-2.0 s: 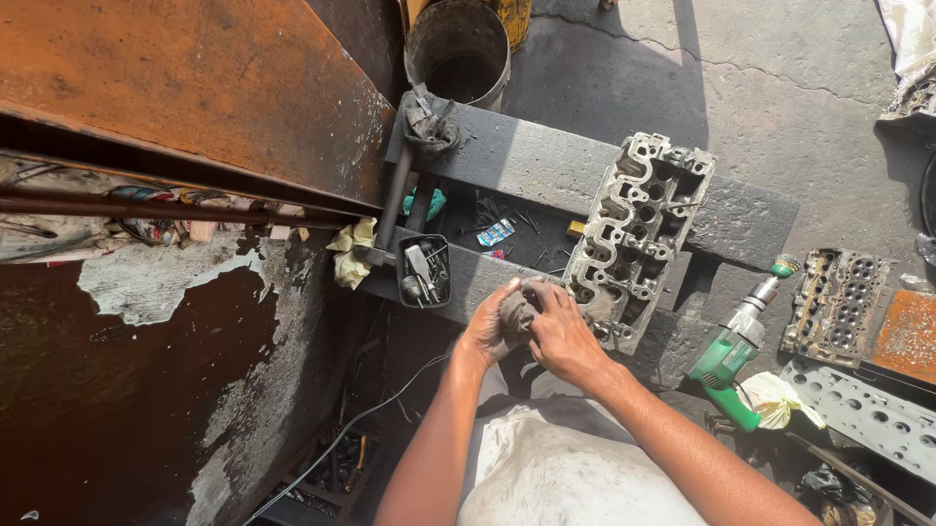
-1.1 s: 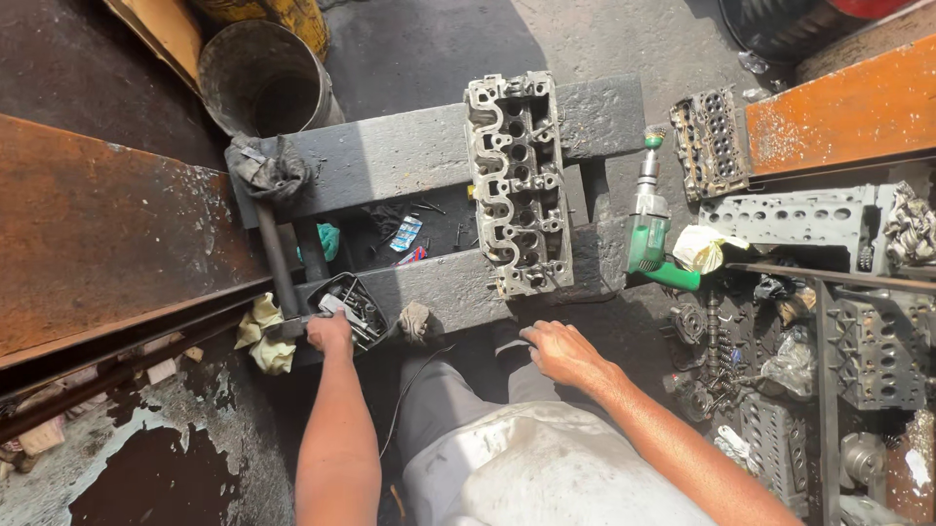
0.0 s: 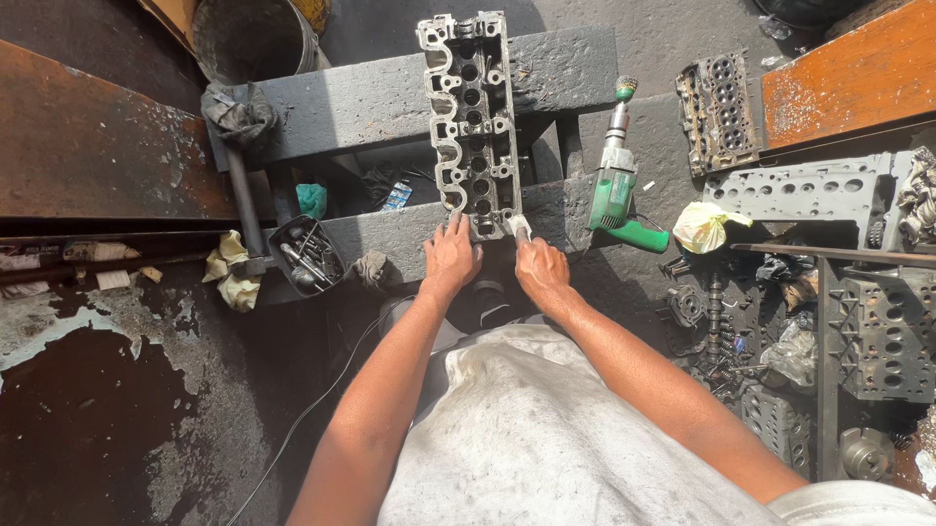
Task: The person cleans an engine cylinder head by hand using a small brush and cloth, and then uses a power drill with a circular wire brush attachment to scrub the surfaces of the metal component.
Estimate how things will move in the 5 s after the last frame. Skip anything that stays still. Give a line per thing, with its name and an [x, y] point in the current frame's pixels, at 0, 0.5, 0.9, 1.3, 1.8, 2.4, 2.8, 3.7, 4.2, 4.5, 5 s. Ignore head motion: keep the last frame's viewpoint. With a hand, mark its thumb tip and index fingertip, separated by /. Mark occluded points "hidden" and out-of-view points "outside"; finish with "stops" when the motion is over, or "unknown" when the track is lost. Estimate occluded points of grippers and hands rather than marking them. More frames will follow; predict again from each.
small white hand brush: [519, 229] [522, 228] [523, 201] [523, 193] [523, 205] [517, 171] [515, 152] [509, 130] [502, 111] [506, 112] [504, 60]
left hand: [479, 251]/[462, 215] [477, 271]/[462, 223] [477, 272]/[463, 226] [476, 271]/[463, 227] [479, 262]/[456, 219] [508, 230]/[440, 202] [507, 230]/[442, 201] stops
right hand: [522, 250]/[525, 230] [521, 253]/[524, 229] [522, 230]/[524, 207] [521, 216]/[523, 194] [524, 235]/[522, 209] [519, 205]/[521, 191] [518, 191]/[519, 171] [516, 168]/[514, 159] [508, 155]/[509, 138] [508, 154]/[512, 140] [507, 107]/[510, 97]

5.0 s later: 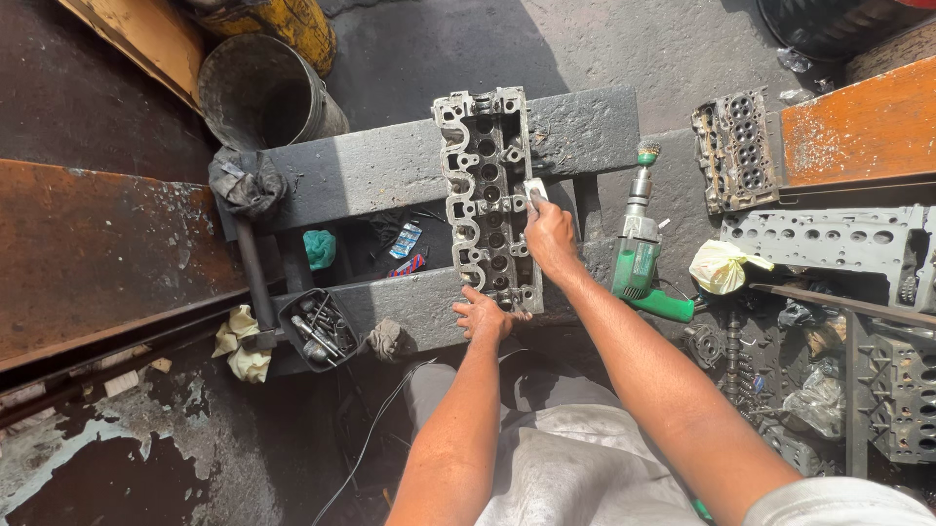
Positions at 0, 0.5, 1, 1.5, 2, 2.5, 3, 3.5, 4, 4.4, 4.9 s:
small white hand brush: [535, 193] [534, 200] [535, 161] [536, 168] [535, 157] [533, 160] [529, 150] [530, 106] [520, 113] [519, 115] [516, 88]
right hand: [532, 211]/[534, 197] [531, 215]/[533, 202] [531, 180]/[534, 170] [532, 183]/[534, 169] [532, 174]/[533, 163] [534, 183]/[532, 166] [522, 162]/[525, 153] [526, 114]/[529, 104] [519, 123]/[522, 115] [517, 125]/[519, 117] [511, 94]/[514, 88]

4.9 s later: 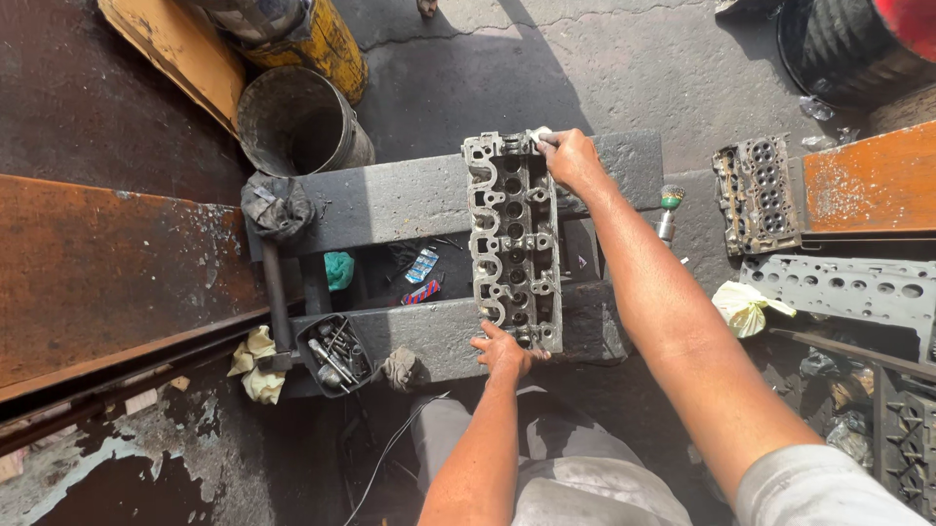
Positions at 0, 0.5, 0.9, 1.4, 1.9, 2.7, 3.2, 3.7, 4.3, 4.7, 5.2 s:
small white hand brush: [543, 139] [571, 243] [545, 399] [517, 393] [539, 404] [550, 383] [525, 383] [519, 379] [500, 360] [497, 366] [499, 340]
left hand: [548, 364]/[481, 332] [547, 366]/[479, 333] [514, 384]/[471, 335] [334, 454]/[308, 448] unknown
right hand: [538, 145]/[541, 139] [566, 259]/[577, 230] [549, 416]/[547, 389] [524, 413]/[520, 398] [540, 413]/[534, 400] [546, 393]/[547, 377] [529, 396]/[529, 380] [517, 393]/[518, 377] [498, 381]/[500, 360] [494, 379]/[496, 356] [496, 355]/[500, 339]

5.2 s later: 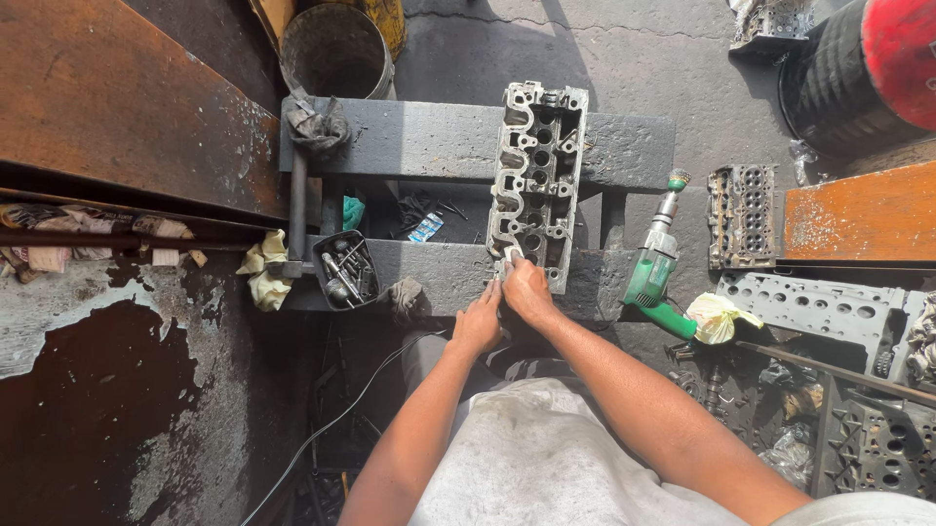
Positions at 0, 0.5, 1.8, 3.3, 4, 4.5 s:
small white hand brush: [513, 256] [510, 243] [500, 241] [516, 214] [504, 199] [502, 194]
left hand: [493, 326]/[495, 281] [493, 320]/[499, 283] [499, 318]/[503, 300] [490, 325]/[501, 288] stops
right hand: [510, 266]/[513, 257] [507, 253]/[508, 244] [494, 238]/[501, 232] [499, 235]/[506, 231] [496, 210]/[498, 208] [494, 200]/[497, 200]

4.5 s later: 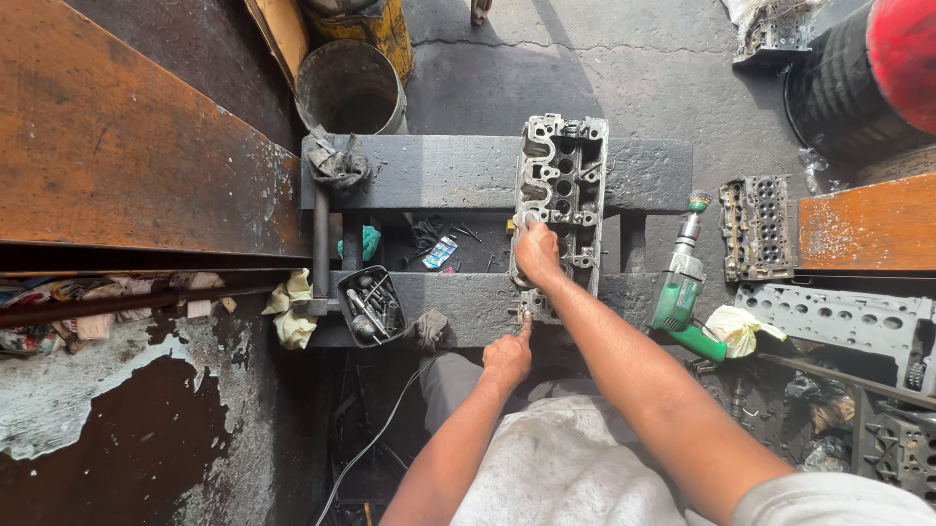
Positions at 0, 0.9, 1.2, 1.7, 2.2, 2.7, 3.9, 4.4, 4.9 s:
small white hand brush: [529, 221] [527, 217] [539, 209] [563, 193] [571, 201] [565, 177] [539, 166] [536, 180] [531, 175]
left hand: [520, 350]/[531, 313] [522, 351]/[533, 314] [520, 351]/[531, 313] [525, 346]/[533, 309] [529, 341]/[536, 308] [534, 334]/[537, 305] [538, 326]/[534, 301] stops
right hand: [521, 227]/[523, 226] [514, 227]/[523, 225] [531, 222]/[532, 223] [567, 206]/[558, 194] [570, 206]/[569, 197] [563, 188]/[562, 179] [536, 174]/[535, 167] [535, 177]/[535, 178] [523, 191]/[532, 180]

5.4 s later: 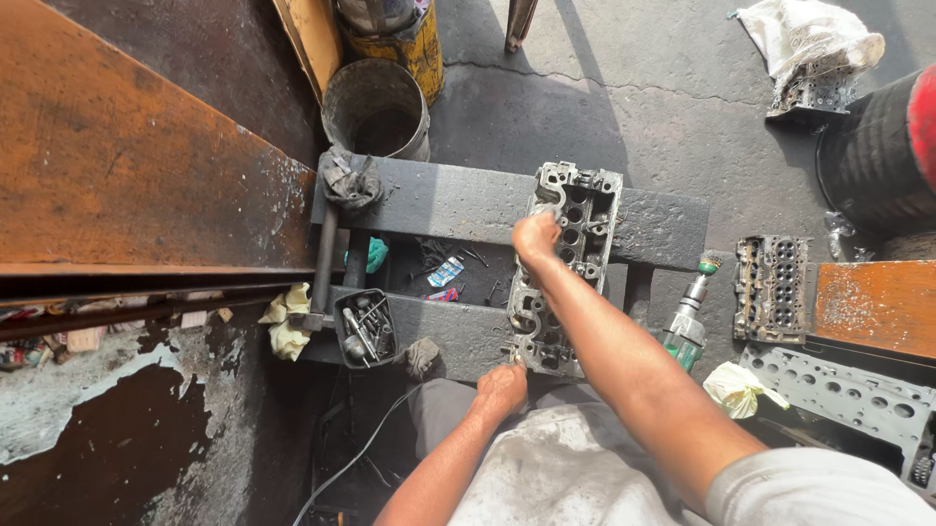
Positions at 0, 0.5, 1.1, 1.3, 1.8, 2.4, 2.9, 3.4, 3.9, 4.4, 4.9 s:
small white hand brush: [546, 212] [559, 216] [554, 213] [550, 214] [556, 217] [546, 188] [549, 179] [562, 171] [563, 168] [563, 181] [570, 168]
right hand: [526, 226]/[535, 219] [545, 235]/[550, 228] [550, 220]/[551, 209] [551, 221]/[550, 210] [554, 220]/[554, 211] [544, 186]/[545, 181] [542, 186]/[546, 180] [546, 174]/[553, 167] [551, 171]/[556, 167] [553, 181]/[562, 172] [562, 179]/[571, 169]

